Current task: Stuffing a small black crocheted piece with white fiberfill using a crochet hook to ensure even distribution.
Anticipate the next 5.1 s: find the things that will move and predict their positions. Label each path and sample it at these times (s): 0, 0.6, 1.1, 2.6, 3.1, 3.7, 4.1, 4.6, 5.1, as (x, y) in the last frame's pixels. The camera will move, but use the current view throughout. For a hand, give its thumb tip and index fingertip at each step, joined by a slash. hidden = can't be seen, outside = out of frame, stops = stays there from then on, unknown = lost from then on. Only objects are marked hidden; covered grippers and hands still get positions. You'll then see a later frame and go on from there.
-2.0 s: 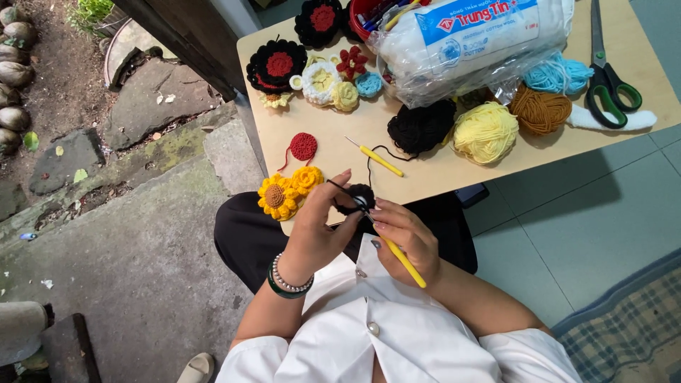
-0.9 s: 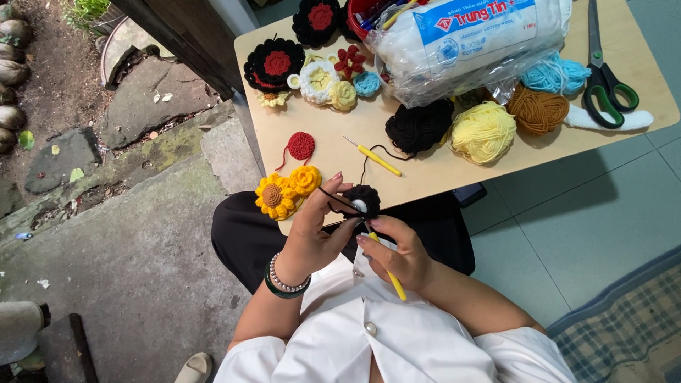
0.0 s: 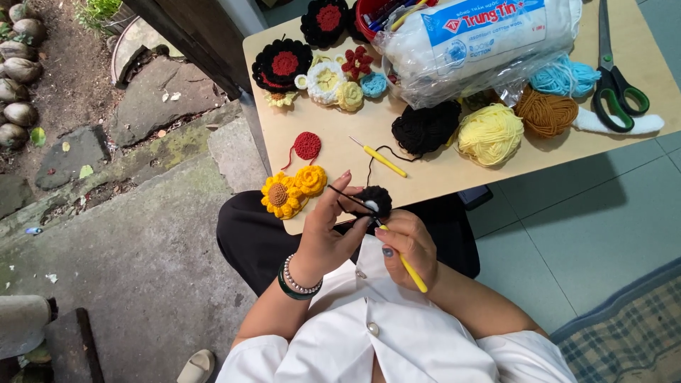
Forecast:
small black crocheted piece: (373, 202) (368, 206) (366, 205) (361, 209) (360, 211) (360, 208) stops
yellow-handled crochet hook: (404, 261) (406, 259) (396, 261) (387, 260) stops
left hand: (364, 218)/(346, 174) (359, 225)/(344, 173) (358, 220)/(355, 174) (357, 222)/(363, 187) (355, 222)/(365, 189) (354, 221)/(348, 173) (354, 221)/(345, 172) (356, 220)/(347, 171) (356, 219)/(351, 170)
right hand: (389, 248)/(377, 232) (390, 249)/(376, 237) (379, 252)/(369, 239) (371, 252)/(360, 236) stops

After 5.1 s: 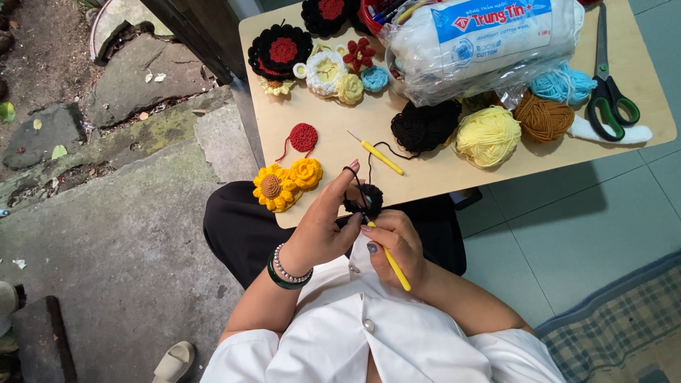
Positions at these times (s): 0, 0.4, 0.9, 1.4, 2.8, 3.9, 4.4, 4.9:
small black crocheted piece: (366, 200) (365, 201) (365, 201) (369, 204) (375, 213) stops
yellow-handled crochet hook: (388, 256) (388, 257) (388, 257) (397, 257) (422, 247) (412, 256) (411, 252) (400, 254)
left hand: (357, 214)/(356, 163) (356, 216)/(356, 167) (356, 215)/(354, 168) (363, 217)/(342, 159) (371, 220)/(336, 152) (367, 227)/(329, 151) (304, 185)/(312, 208) (357, 206)/(360, 169)
right hand: (373, 247)/(363, 229) (372, 247)/(361, 230) (372, 248)/(362, 231) (384, 248)/(372, 233) (402, 237)/(386, 231) (393, 242)/(381, 236) (391, 237)/(379, 229) (382, 238)/(373, 231)

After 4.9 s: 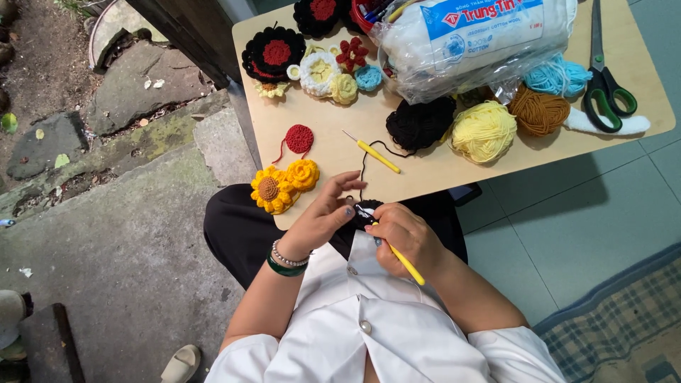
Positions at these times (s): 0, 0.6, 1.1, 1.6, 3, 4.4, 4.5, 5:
left hand: (353, 206)/(355, 170) (334, 222)/(346, 237) (335, 214)/(352, 202) (361, 230)/(361, 193) (360, 222)/(359, 185) (365, 215)/(351, 173) stops

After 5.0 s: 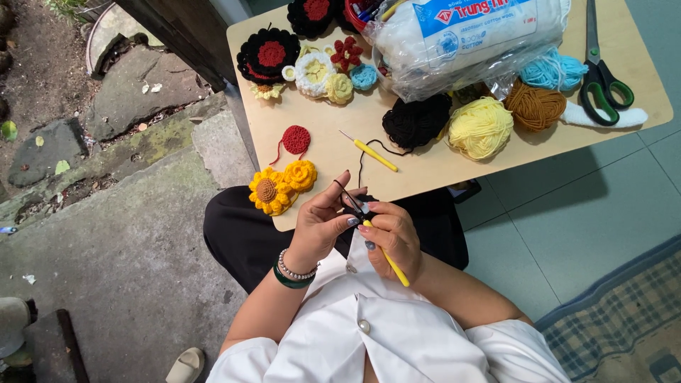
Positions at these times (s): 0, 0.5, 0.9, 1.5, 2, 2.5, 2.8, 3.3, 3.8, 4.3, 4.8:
small black crocheted piece: (361, 209) (360, 209) (359, 209) (358, 209) (358, 209) (359, 208) (356, 214) (358, 206) (362, 197) (354, 219) (357, 230)
yellow-handled crochet hook: (386, 253) (384, 254) (384, 252) (384, 252) (383, 252) (383, 251) (383, 254) (406, 227) (401, 231) (415, 230) (422, 233)
left hand: (360, 219)/(346, 175) (360, 220)/(346, 176) (359, 219)/(347, 176) (359, 220)/(347, 176) (359, 219)/(347, 176) (359, 218)/(346, 174) (358, 222)/(344, 176) (359, 215)/(338, 174) (364, 209)/(330, 174) (361, 221)/(346, 177) (358, 228)/(351, 183)
right hand: (372, 244)/(360, 230) (369, 243)/(360, 230) (370, 241)/(358, 227) (369, 241)/(358, 228) (368, 242)/(357, 229) (371, 242)/(360, 227) (372, 244)/(362, 231) (392, 218)/(381, 217) (391, 219)/(381, 214) (390, 232)/(383, 226) (399, 233)/(389, 233)

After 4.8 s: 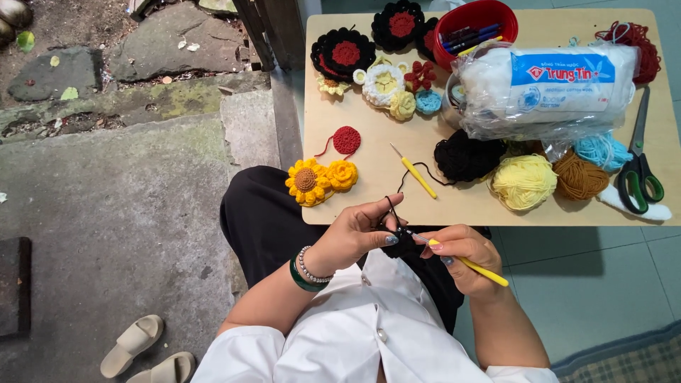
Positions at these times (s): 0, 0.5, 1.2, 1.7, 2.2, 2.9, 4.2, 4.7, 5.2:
small black crocheted piece: (398, 243) (394, 252) (390, 255) (386, 259) (380, 260) (381, 247) (396, 228) stops
yellow-handled crochet hook: (467, 263) (470, 270) (466, 278) (461, 285) (455, 293) (451, 287) (458, 263) (450, 255) (456, 245)
left hand: (397, 241)/(400, 196) (394, 248)/(405, 208) (393, 255)/(408, 218) (388, 261)/(410, 225) (377, 261)/(413, 234) (382, 252)/(411, 209) (401, 234)/(386, 172) (403, 235)/(367, 166) (406, 236)/(371, 166)
right hand: (443, 256)/(432, 254) (446, 263)/(434, 263) (440, 270)/(429, 270) (434, 276)/(421, 274) (432, 283)/(416, 285) (423, 275)/(413, 269) (437, 247)/(428, 241) (434, 243)/(423, 237) (439, 236)/(428, 229)

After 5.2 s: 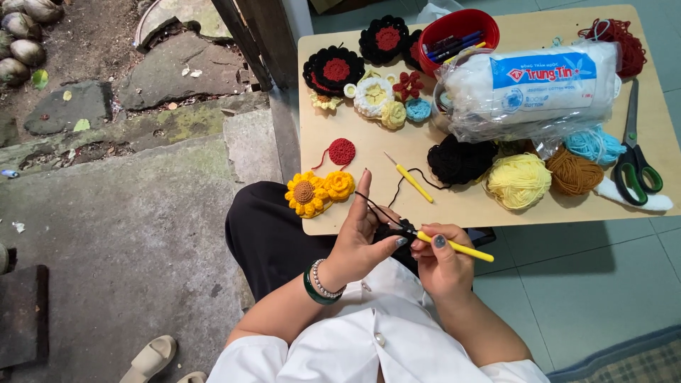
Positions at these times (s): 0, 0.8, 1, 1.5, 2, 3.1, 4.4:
small black crocheted piece: (396, 233) (393, 227) (395, 237) (402, 253) (402, 226) (386, 213) (392, 233)
yellow-handled crochet hook: (453, 246) (453, 245) (458, 255) (458, 232) (461, 228) (434, 229) (460, 267)
left hand: (402, 239)/(364, 173) (362, 197)/(359, 164) (372, 202)/(380, 193) (385, 245)/(395, 247) (394, 227)/(405, 201) (393, 210)/(384, 182) (402, 235)/(401, 201)
right hand: (436, 238)/(425, 232) (432, 236)/(418, 232) (430, 247)/(418, 242) (433, 231)/(422, 235) (438, 224)/(428, 221) (425, 224)/(419, 212) (436, 257)/(429, 250)

